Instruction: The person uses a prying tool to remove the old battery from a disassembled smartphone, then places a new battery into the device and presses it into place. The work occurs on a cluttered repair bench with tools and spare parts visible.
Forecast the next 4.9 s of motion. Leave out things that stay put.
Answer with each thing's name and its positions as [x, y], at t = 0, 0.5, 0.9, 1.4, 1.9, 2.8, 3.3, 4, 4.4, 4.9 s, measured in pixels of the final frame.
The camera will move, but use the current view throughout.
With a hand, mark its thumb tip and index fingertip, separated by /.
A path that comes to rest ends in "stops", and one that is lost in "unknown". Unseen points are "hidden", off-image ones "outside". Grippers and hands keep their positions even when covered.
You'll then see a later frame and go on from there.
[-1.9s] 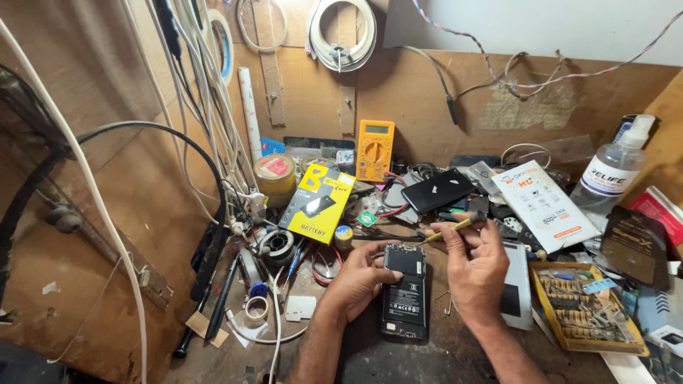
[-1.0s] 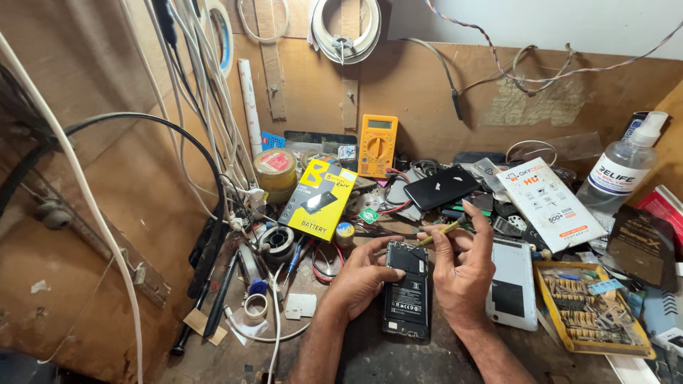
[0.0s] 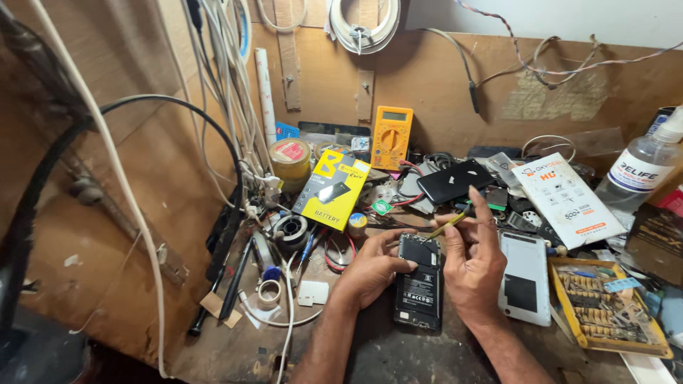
thin yellow screwdriver: [448, 224] [446, 220] [447, 218] [465, 211] hidden hidden [465, 258] [502, 231] [505, 243] [501, 250]
right hand: [446, 226]/[472, 191] [439, 222]/[463, 187] [440, 219]/[459, 188] [468, 214]/[481, 186] [424, 240]/[437, 235] [450, 240]/[462, 241] [456, 258]/[468, 258] [486, 232]/[494, 256] [516, 236]/[505, 237] [502, 252]/[502, 245]

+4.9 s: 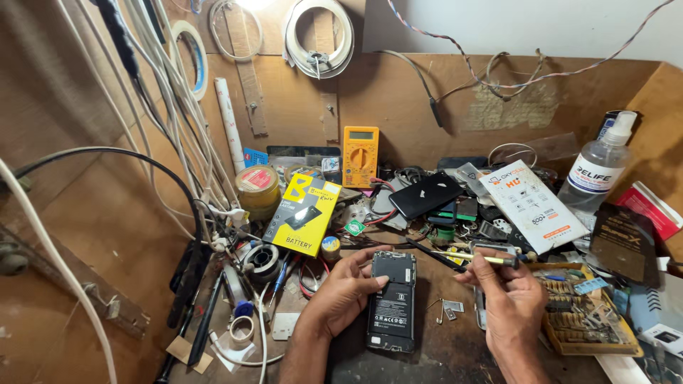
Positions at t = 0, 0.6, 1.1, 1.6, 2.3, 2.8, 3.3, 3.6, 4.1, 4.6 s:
thin yellow screwdriver: [478, 258] [430, 233] [401, 233] [398, 234] [408, 251] [387, 259] [442, 240] [453, 238] [437, 238] [428, 238]
right hand: [479, 260]/[478, 253] [427, 233]/[448, 202] [400, 233]/[415, 204] [395, 236]/[412, 198] [400, 261]/[424, 221] [382, 269]/[395, 234] [429, 244]/[470, 210] [441, 242]/[483, 210] [430, 241]/[467, 208] [419, 243]/[450, 206]

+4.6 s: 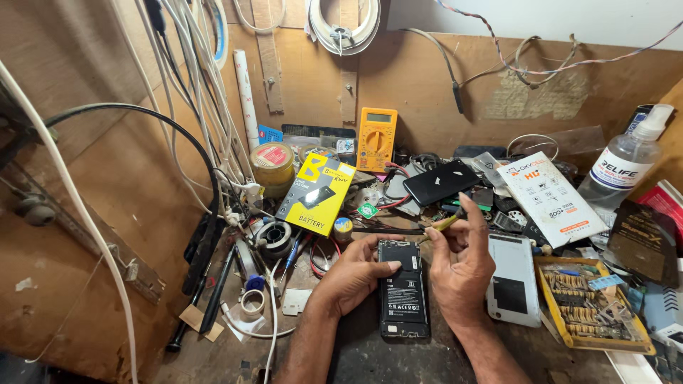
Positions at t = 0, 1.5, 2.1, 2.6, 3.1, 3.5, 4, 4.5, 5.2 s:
thin yellow screwdriver: [440, 226] [479, 286] [486, 254] [436, 291] [417, 285] [418, 285] [419, 283] [416, 282] [410, 282]
left hand: [398, 265]/[403, 238] [395, 272]/[403, 240] stops
right hand: [431, 230]/[465, 195] [469, 283]/[480, 282] [489, 261]/[482, 251] [425, 288]/[423, 269] [412, 286]/[408, 267] [411, 283]/[408, 271] [412, 281]/[409, 268] [407, 279]/[405, 266] [405, 281]/[404, 271]

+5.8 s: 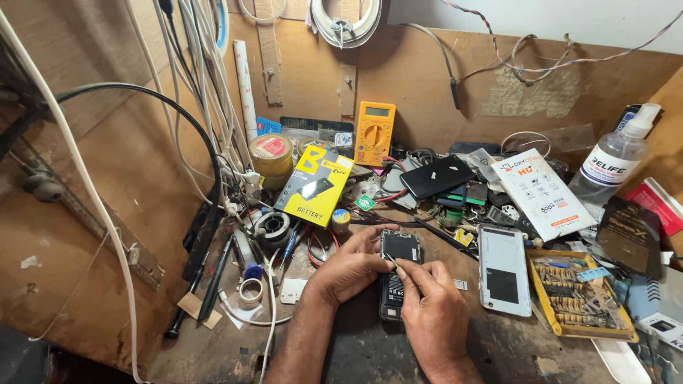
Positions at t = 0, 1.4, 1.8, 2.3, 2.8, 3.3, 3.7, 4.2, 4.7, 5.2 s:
thin yellow screwdriver: [403, 272] [408, 275] [417, 277] [447, 273] [447, 272] [432, 281] [435, 281] stops
right hand: [402, 272]/[401, 263] [401, 274]/[407, 263] [410, 276]/[418, 270] [444, 273]/[448, 268] [445, 276]/[448, 271] [428, 280]/[426, 263] [426, 279]/[425, 263] [436, 273]/[435, 258] [430, 279]/[430, 266] [431, 280]/[433, 267]

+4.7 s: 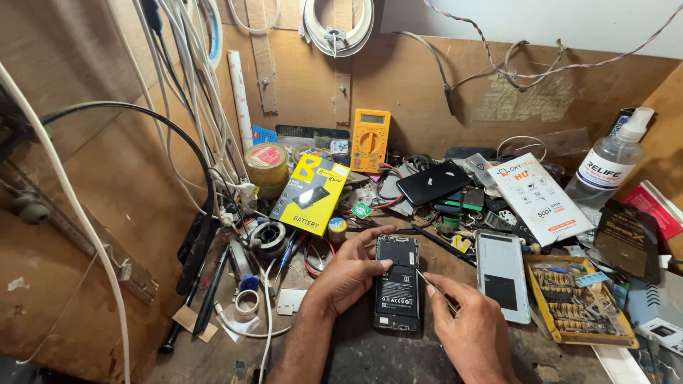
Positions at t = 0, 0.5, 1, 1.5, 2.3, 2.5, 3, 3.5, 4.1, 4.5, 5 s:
thin yellow screwdriver: [438, 291] [436, 289] [436, 289] [437, 290] [433, 275] [429, 272] [427, 271] [429, 271] stops
left hand: [390, 266]/[395, 228] [397, 274]/[398, 229] [414, 274]/[406, 236] [417, 269]/[402, 240] [418, 272]/[404, 241] [416, 273]/[401, 239] [415, 271]/[398, 241] [413, 266]/[398, 244] [419, 274]/[402, 244] [419, 272]/[401, 246] [417, 268]/[402, 244]
right hand: [428, 286]/[429, 272] [430, 287]/[431, 273] [428, 285]/[429, 270] [430, 288]/[432, 275] [428, 271]/[432, 260] [427, 272]/[429, 266] [428, 272]/[429, 266] [429, 273]/[428, 267] [433, 276]/[434, 267] [433, 274]/[434, 267] [434, 270]/[433, 263]

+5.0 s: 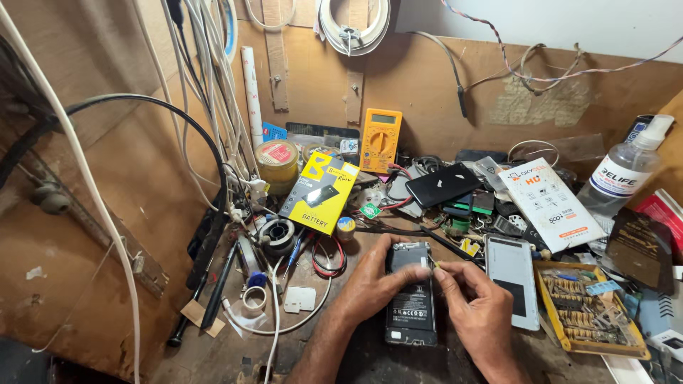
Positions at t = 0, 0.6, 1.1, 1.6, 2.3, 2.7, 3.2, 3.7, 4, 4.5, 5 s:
opened black smartphone: [411, 293] [416, 294] [423, 290] [424, 289] [434, 287] [433, 288] [435, 283] [384, 263] [362, 250] [356, 250] [378, 275]
thin yellow screwdriver: [439, 271] [453, 280] [452, 282] [453, 279] [467, 282] [469, 284] [472, 277] [426, 254] [402, 261] [384, 268] [505, 271]
left hand: [424, 271]/[409, 246] [419, 257]/[407, 244] [371, 218]/[410, 241] [363, 217]/[406, 243] [351, 225]/[385, 225] [344, 226]/[380, 219] [352, 221]/[372, 213] [377, 240]/[382, 229] [348, 227]/[355, 215] [342, 226]/[349, 214] [379, 247]/[384, 242]
right hand: [441, 273]/[440, 266] [452, 283]/[455, 279] [435, 283]/[437, 287] [442, 283]/[436, 287] [453, 287]/[448, 287] [454, 287]/[448, 285] [456, 283]/[451, 278] [424, 259]/[415, 275] [389, 266]/[395, 267] [379, 275]/[383, 268] [485, 269]/[497, 272]

